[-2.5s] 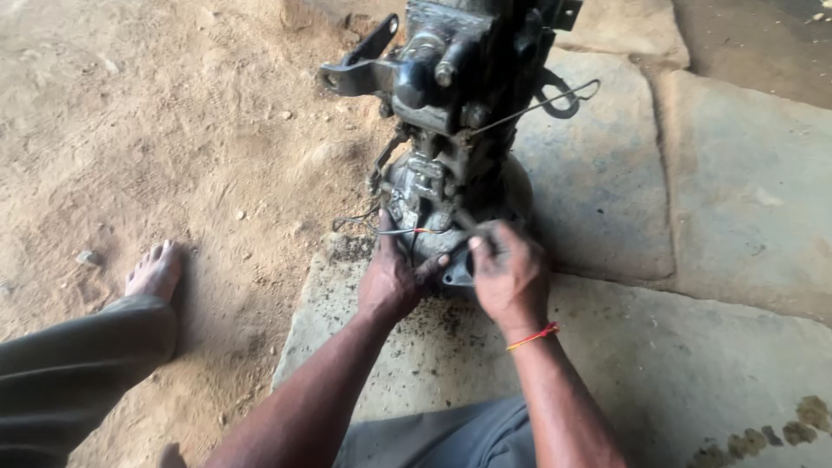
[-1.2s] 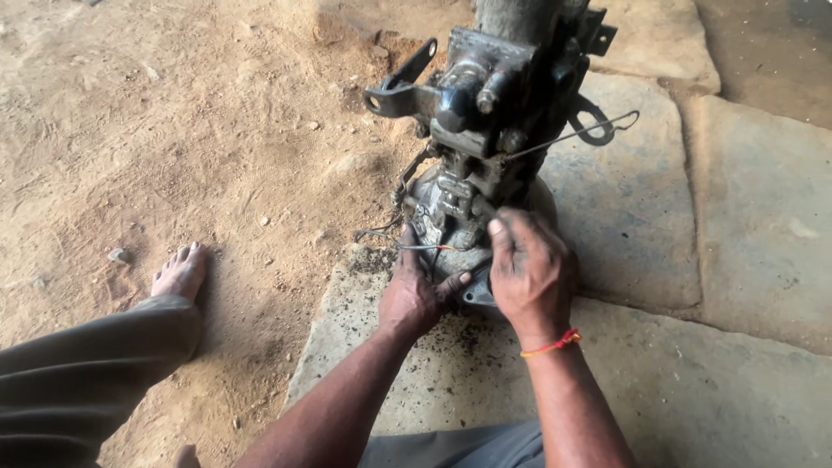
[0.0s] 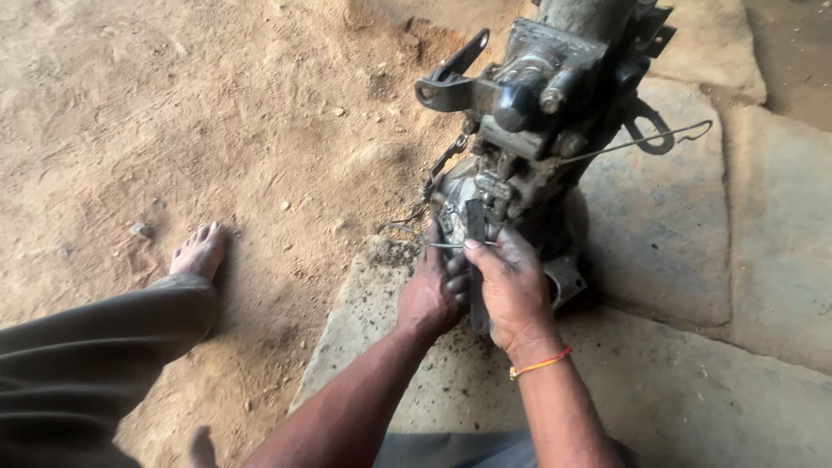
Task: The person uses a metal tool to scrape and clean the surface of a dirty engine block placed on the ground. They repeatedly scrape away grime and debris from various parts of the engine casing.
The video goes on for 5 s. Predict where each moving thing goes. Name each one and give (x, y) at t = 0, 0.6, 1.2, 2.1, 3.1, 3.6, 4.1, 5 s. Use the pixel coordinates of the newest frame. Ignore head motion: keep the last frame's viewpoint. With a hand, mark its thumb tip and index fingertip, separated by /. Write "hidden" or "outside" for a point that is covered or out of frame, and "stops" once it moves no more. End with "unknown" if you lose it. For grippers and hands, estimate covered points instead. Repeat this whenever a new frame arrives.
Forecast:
flat metal scraper blade: (477, 264) (503, 298) (483, 272) (502, 290) (485, 282) (488, 294) (510, 270) (504, 271)
left hand: (460, 287)/(426, 221) (473, 277)/(417, 220) (464, 288)/(416, 221) (493, 282)/(420, 223) (462, 282)/(419, 221) (473, 274)/(418, 217) (470, 282)/(421, 217) (478, 278)/(418, 222)
right hand: (471, 246)/(465, 240) (515, 258)/(511, 252) (479, 240)/(472, 243) (499, 254)/(492, 253) (490, 243)/(471, 247) (490, 249)/(475, 261) (520, 221)/(493, 239) (512, 228)/(491, 240)

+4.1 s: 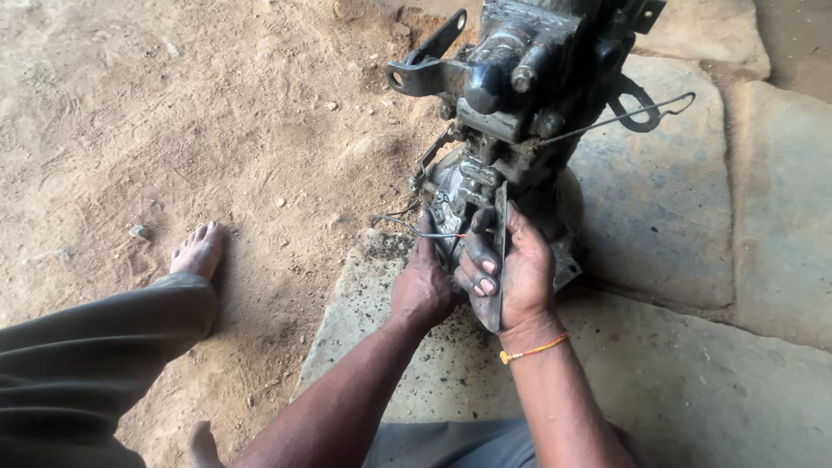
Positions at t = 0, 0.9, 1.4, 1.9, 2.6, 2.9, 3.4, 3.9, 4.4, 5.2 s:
flat metal scraper blade: (502, 257) (497, 258) (496, 267) (502, 268) (495, 269) (477, 257) (484, 230) (466, 249) (463, 272) (453, 259)
left hand: (467, 271)/(414, 206) (474, 266)/(412, 212) (477, 262)/(410, 207) (487, 262)/(410, 200) (478, 268)/(412, 204) (465, 265)/(411, 211) (466, 270)/(410, 215) (446, 272)/(413, 207) (456, 265)/(411, 206) (464, 275)/(415, 204)
right hand: (511, 206)/(483, 226) (504, 214)/(483, 227) (511, 223)/(489, 237) (527, 223)/(507, 234) (507, 226)/(494, 242) (483, 228)/(484, 229) (480, 227)/(477, 231) (473, 226)/(463, 231) (466, 241)/(454, 248) (454, 238)/(446, 232)

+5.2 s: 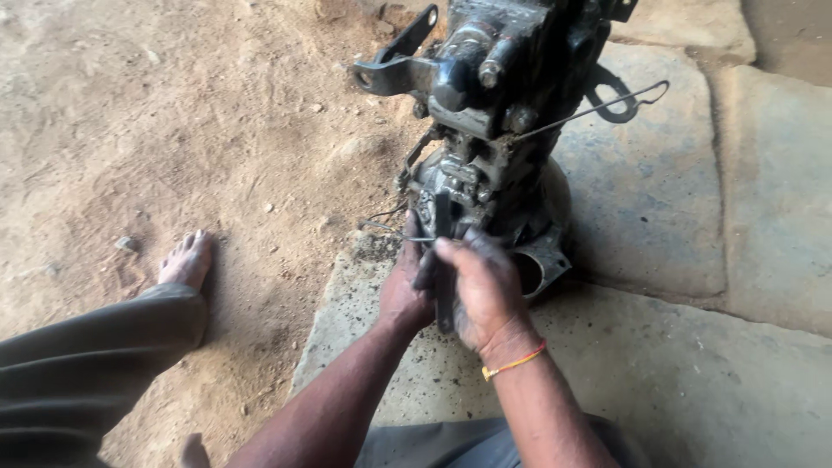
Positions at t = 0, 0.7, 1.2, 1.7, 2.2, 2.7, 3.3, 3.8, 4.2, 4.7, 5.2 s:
flat metal scraper blade: (443, 263) (446, 258) (418, 193) (433, 191) (416, 192) (413, 198) (425, 198) (434, 187) (434, 198) (438, 164) (433, 162)
left hand: (457, 277)/(406, 207) (386, 274)/(393, 282) (410, 206)/(419, 208) (424, 198)/(427, 194) (414, 196)/(413, 199) (407, 203)/(411, 201) (419, 205)/(423, 198) (426, 192)/(434, 191) (432, 208)/(430, 215) (434, 165)/(421, 185) (420, 177)/(412, 178)
right hand: (443, 241)/(435, 235) (441, 253)/(430, 262) (388, 285)/(386, 292) (362, 328)/(376, 313) (364, 325)/(384, 310) (371, 333)/(386, 310) (371, 329)/(396, 326) (369, 325)/(388, 317) (368, 327)/(386, 315) (374, 331)/(386, 318) (373, 325)/(394, 317)

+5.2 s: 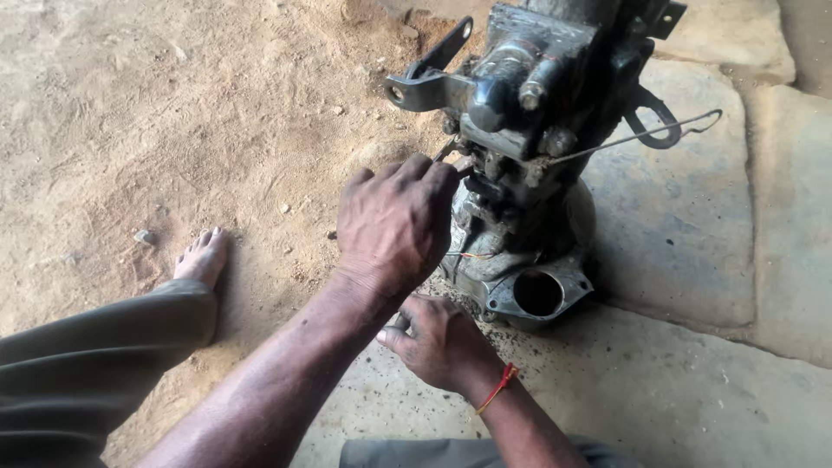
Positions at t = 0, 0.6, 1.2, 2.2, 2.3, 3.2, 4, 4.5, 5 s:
flat metal scraper blade: (458, 175) (428, 255) (524, 262) (518, 292) (522, 282) (510, 233) (514, 212) (500, 206) (488, 200)
left hand: (444, 191)/(435, 190) (430, 243)/(431, 240) (378, 310)/(407, 262) (447, 111)/(475, 81) (440, 108)/(476, 78) (443, 98)/(471, 73) (448, 101)/(479, 73) stops
right hand: (387, 338)/(407, 329) (449, 270)/(431, 268) (517, 270)/(510, 256) (524, 257)/(489, 254) (523, 256)/(504, 249) (508, 240)/(504, 216) (508, 233)/(524, 213) (489, 226)/(505, 205) (486, 214)/(502, 202)

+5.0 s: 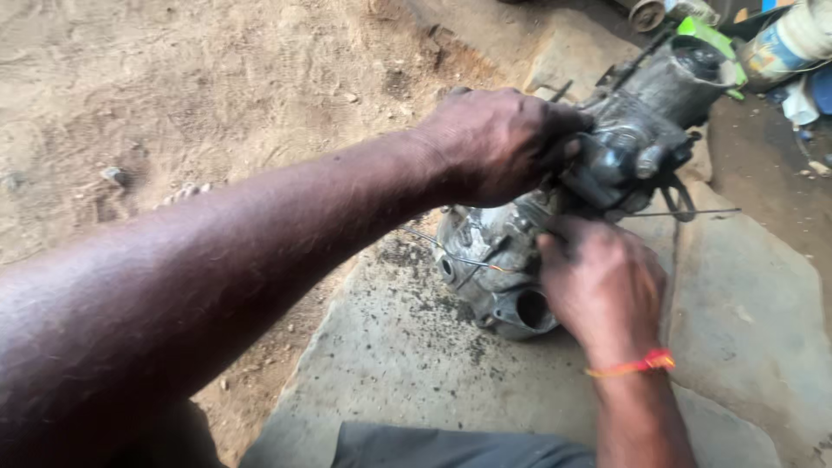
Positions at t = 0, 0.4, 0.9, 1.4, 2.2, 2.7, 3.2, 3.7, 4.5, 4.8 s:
flat metal scraper blade: (546, 226) (542, 250) (553, 304) (475, 309) (548, 283) (541, 268) (531, 248) (546, 230) (548, 280) (546, 276)
right hand: (547, 238)/(554, 230) (534, 263)/(539, 243) (548, 304)/(562, 282) (468, 315)/(475, 287) (560, 304)/(550, 283) (540, 288)/(542, 265) (531, 261)/(530, 246) (551, 241)/(552, 233) (560, 278)/(555, 266) (560, 279)/(556, 274)

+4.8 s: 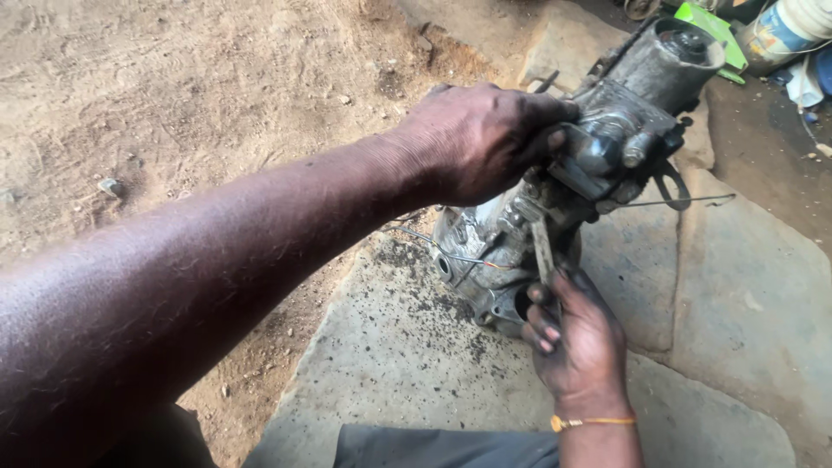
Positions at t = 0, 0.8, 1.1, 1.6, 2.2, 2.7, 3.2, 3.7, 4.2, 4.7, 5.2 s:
flat metal scraper blade: (547, 270) (525, 271) (496, 278) (484, 293) (475, 309) (548, 293) (602, 313) (578, 272) (576, 290) (574, 292) (570, 295)
left hand: (565, 136)/(568, 115) (563, 140)/(568, 120) (571, 129)/(575, 107) (595, 147)/(598, 125) (579, 145)/(584, 118) (583, 150)/(589, 121) (586, 144)/(588, 118) (581, 145)/(584, 119) (585, 149)/(587, 123) (584, 143)/(583, 119) (578, 145)/(578, 120)
right hand: (561, 272)/(557, 268) (538, 270)/(528, 270) (510, 279)/(498, 270) (487, 283)/(476, 273) (473, 300)/(464, 285) (547, 296)/(536, 260) (591, 280)/(582, 274) (557, 242)/(561, 246) (563, 256)/(564, 265) (558, 255)/(557, 265) (550, 250)/(559, 249)

